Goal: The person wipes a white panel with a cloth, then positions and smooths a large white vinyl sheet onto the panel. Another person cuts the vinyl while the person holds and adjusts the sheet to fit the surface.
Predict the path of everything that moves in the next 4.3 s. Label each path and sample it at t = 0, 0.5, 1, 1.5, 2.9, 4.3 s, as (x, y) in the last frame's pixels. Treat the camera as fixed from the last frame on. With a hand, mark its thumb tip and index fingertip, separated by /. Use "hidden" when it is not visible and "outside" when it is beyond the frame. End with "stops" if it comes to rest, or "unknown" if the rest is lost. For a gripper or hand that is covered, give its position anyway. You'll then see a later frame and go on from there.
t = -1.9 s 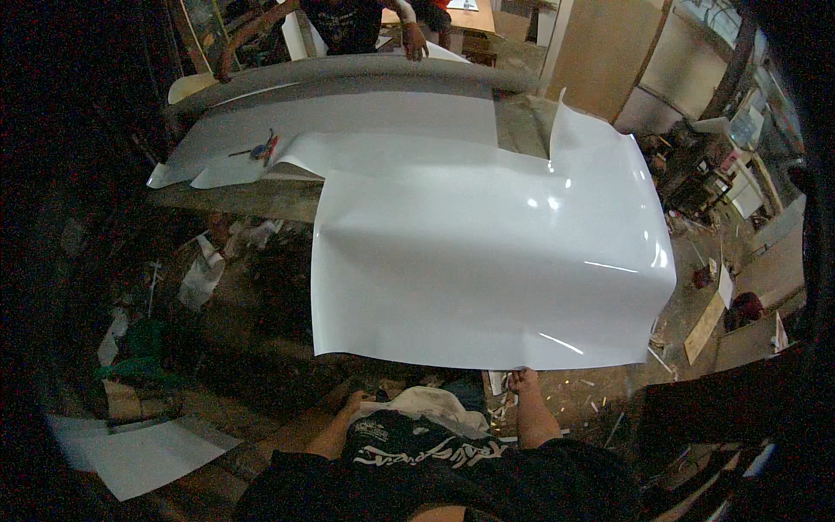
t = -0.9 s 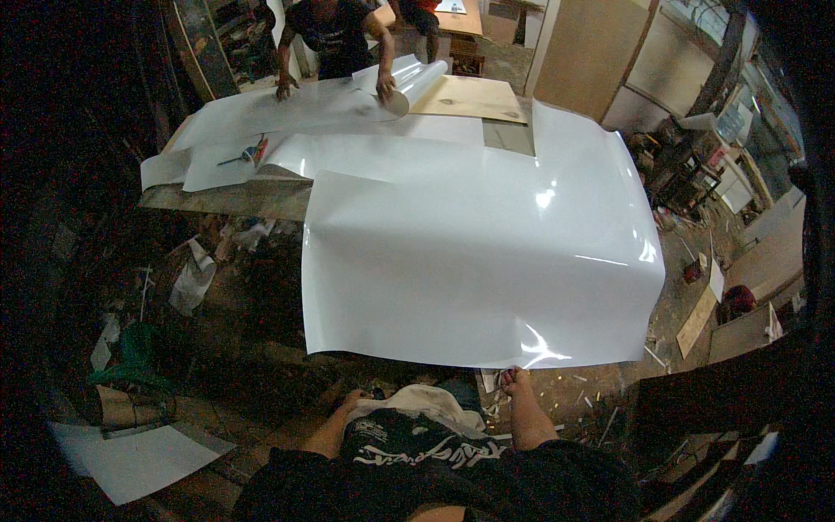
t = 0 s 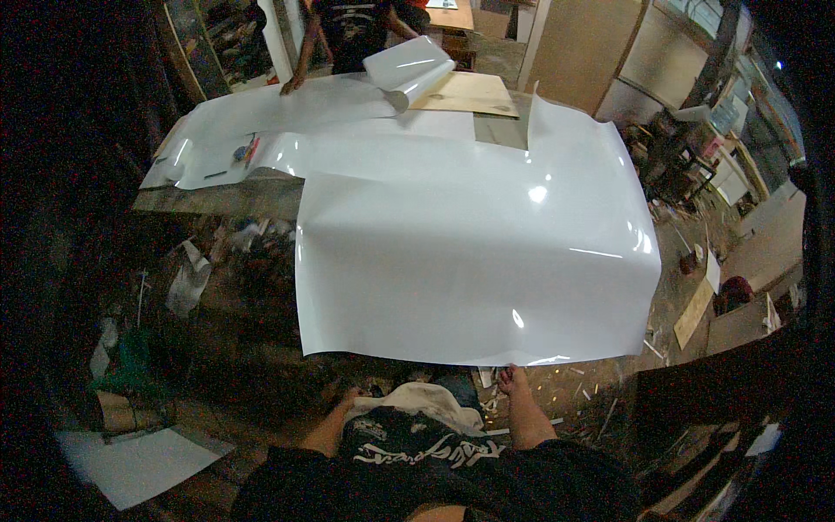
large glossy white vinyl sheet: (470, 235) (458, 239) (467, 238) (460, 231) (483, 199) (468, 204)
left hand: (374, 386)/(370, 384) (379, 389)/(370, 383) (383, 388)/(370, 380) (382, 380)/(363, 372) (426, 277)/(379, 245) (376, 204)/(359, 219)
right hand: (512, 361)/(511, 369) (512, 358)/(516, 369) (524, 355)/(519, 359) (528, 342)/(521, 345) (601, 208)/(600, 221) (552, 173)/(558, 184)

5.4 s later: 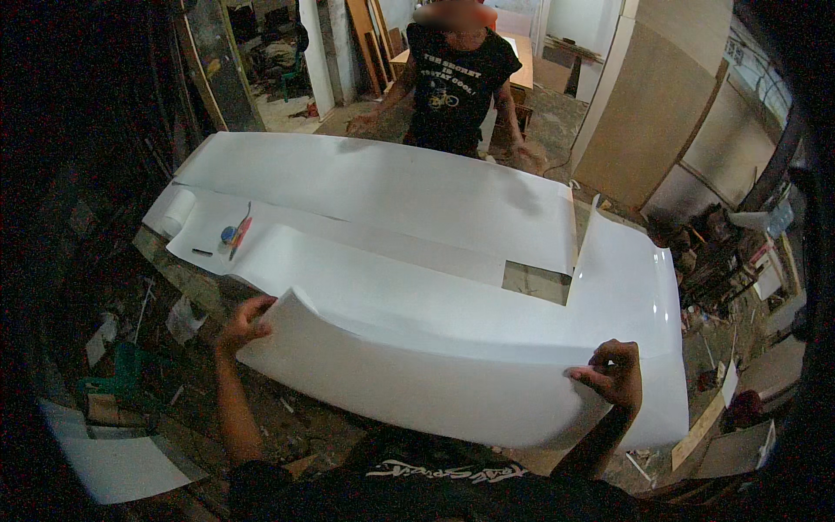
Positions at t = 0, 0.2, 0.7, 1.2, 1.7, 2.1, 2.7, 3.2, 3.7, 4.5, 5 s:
large glossy white vinyl sheet: (463, 372) (465, 361) (476, 353) (502, 367) (467, 358) (460, 356) (481, 361) (488, 364) (471, 355) (500, 359) (547, 353)
left hand: (271, 331)/(274, 304) (268, 313)/(270, 285) (361, 330)/(344, 313) (313, 362)/(311, 363) (293, 335)/(299, 316) (275, 295)/(266, 260) (294, 315)/(276, 294) (277, 337)/(255, 328) (280, 345)/(261, 339) (312, 341)/(292, 315) (530, 334)/(523, 297)
right hand: (569, 375)/(598, 356) (568, 354)/(593, 336) (555, 322)/(571, 321) (573, 345)/(591, 351) (590, 340)/(612, 354) (579, 319)/(596, 326) (570, 354)/(590, 342) (604, 412)/(631, 417) (612, 404)/(638, 418) (616, 403)/(641, 420) (577, 380)/(599, 372)

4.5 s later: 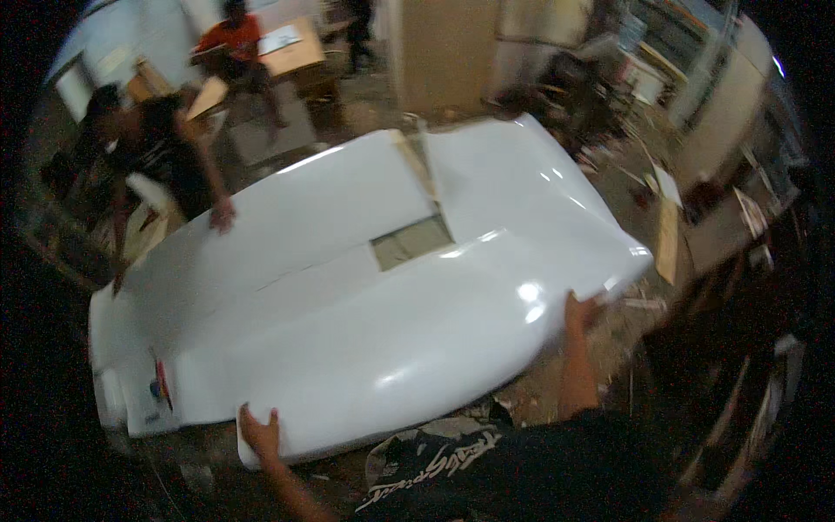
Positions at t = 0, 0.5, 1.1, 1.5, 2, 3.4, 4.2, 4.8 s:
large glossy white vinyl sheet: (431, 326) (471, 293) (518, 261) (522, 273) (511, 296) (464, 323) (439, 335) (464, 319)
left hand: (273, 414)/(243, 405) (443, 287)/(415, 257) (434, 198)/(434, 199) (455, 214)/(448, 208) (442, 243)/(439, 235) (476, 402)/(451, 374) (382, 398)/(357, 401) (476, 265)/(451, 246)
right hand: (573, 289)/(609, 289) (517, 297)/(535, 276) (600, 262)/(608, 247) (597, 193)/(606, 189) (622, 236)/(612, 245) (591, 313)/(578, 314) (599, 298)/(588, 300) (597, 317)/(584, 316)

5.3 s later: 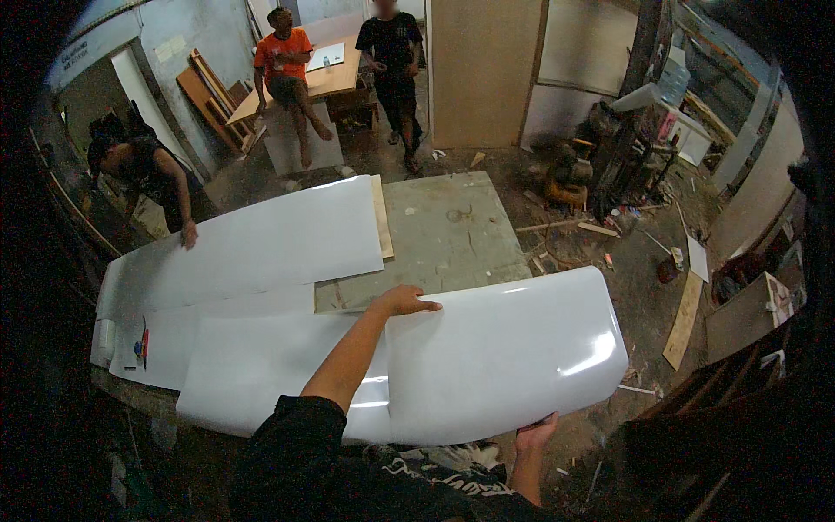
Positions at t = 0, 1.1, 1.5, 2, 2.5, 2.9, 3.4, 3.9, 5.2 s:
large glossy white vinyl sheet: (411, 365) (404, 372) (407, 368) (405, 360) (409, 360) (437, 343) (447, 336) (397, 353) (382, 361)
left hand: (439, 309)/(419, 296) (391, 319)/(386, 309) (381, 424)/(373, 376) (369, 436)/(358, 401) (371, 400)/(358, 376) (371, 373)/(359, 334) (376, 329)/(364, 301) (367, 325)/(369, 315) (407, 405)/(383, 372)
right hand: (557, 407)/(543, 392) (540, 374)/(523, 362) (537, 364)/(520, 354) (548, 363)/(530, 352) (549, 372)/(531, 357) (543, 366)/(521, 354) (543, 368)/(526, 358) (546, 348)/(531, 336) (566, 258)/(557, 260)

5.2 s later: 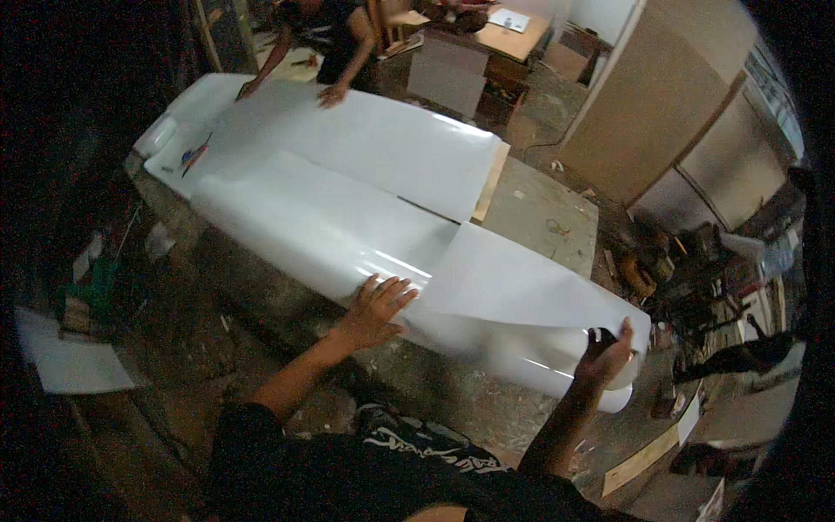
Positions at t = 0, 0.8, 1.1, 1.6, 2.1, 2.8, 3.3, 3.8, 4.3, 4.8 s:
large glossy white vinyl sheet: (424, 281) (442, 311) (439, 316) (452, 328) (470, 343) (468, 337) (453, 351) (431, 344) (440, 335) (437, 310)
left hand: (407, 336)/(414, 292) (439, 295)/(431, 258) (443, 270)/(437, 228) (436, 322)/(433, 292) (450, 299)/(454, 300) (403, 310)/(423, 325) (380, 377)/(373, 369) (384, 390)/(378, 391) (387, 383)/(378, 370) (381, 361)/(384, 353)
right hand: (629, 321)/(619, 319) (692, 354)/(698, 340) (686, 356)/(682, 337) (644, 332)/(637, 323) (582, 357)/(563, 359) (537, 439)/(528, 442) (533, 469)/(527, 465) (537, 474)/(531, 463) (553, 455)/(549, 443) (541, 440)/(537, 439)

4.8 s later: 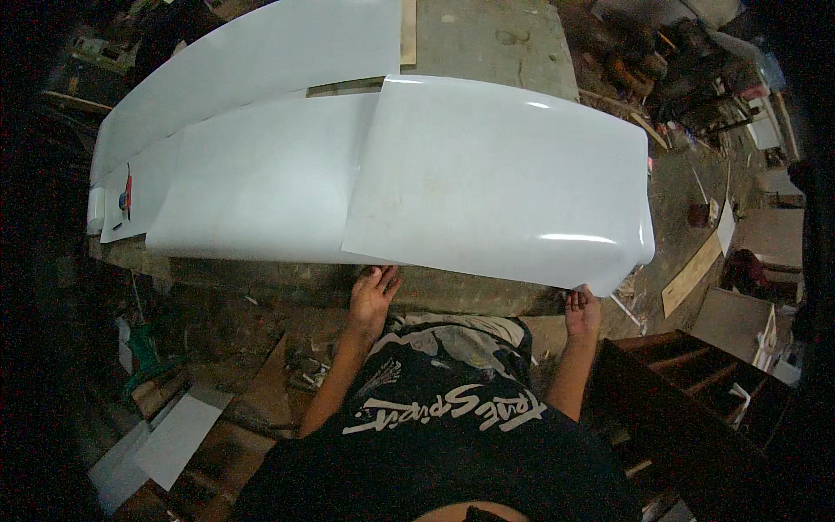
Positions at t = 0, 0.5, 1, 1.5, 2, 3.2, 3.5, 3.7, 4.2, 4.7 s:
large glossy white vinyl sheet: (411, 183) (415, 196) (408, 189) (391, 183) (346, 189) (364, 194) (363, 204) (362, 202) (355, 198) (359, 206)
left hand: (374, 272)/(376, 259) (368, 262)/(377, 250) (369, 253)/(376, 242) (372, 255)/(380, 254) (392, 250)/(397, 248) (375, 265)/(393, 257) (371, 262)/(391, 256) (367, 258)/(388, 253) (351, 262)/(374, 256) (348, 265)/(372, 261)
right hand: (587, 286)/(583, 284) (587, 306)/(592, 300) (621, 266)/(644, 278) (355, 159)/(364, 115) (341, 138)/(367, 93) (339, 176)/(361, 138) (342, 184)/(357, 148) (339, 181)/(349, 136) (329, 180)/(345, 138) (319, 202)/(344, 163)

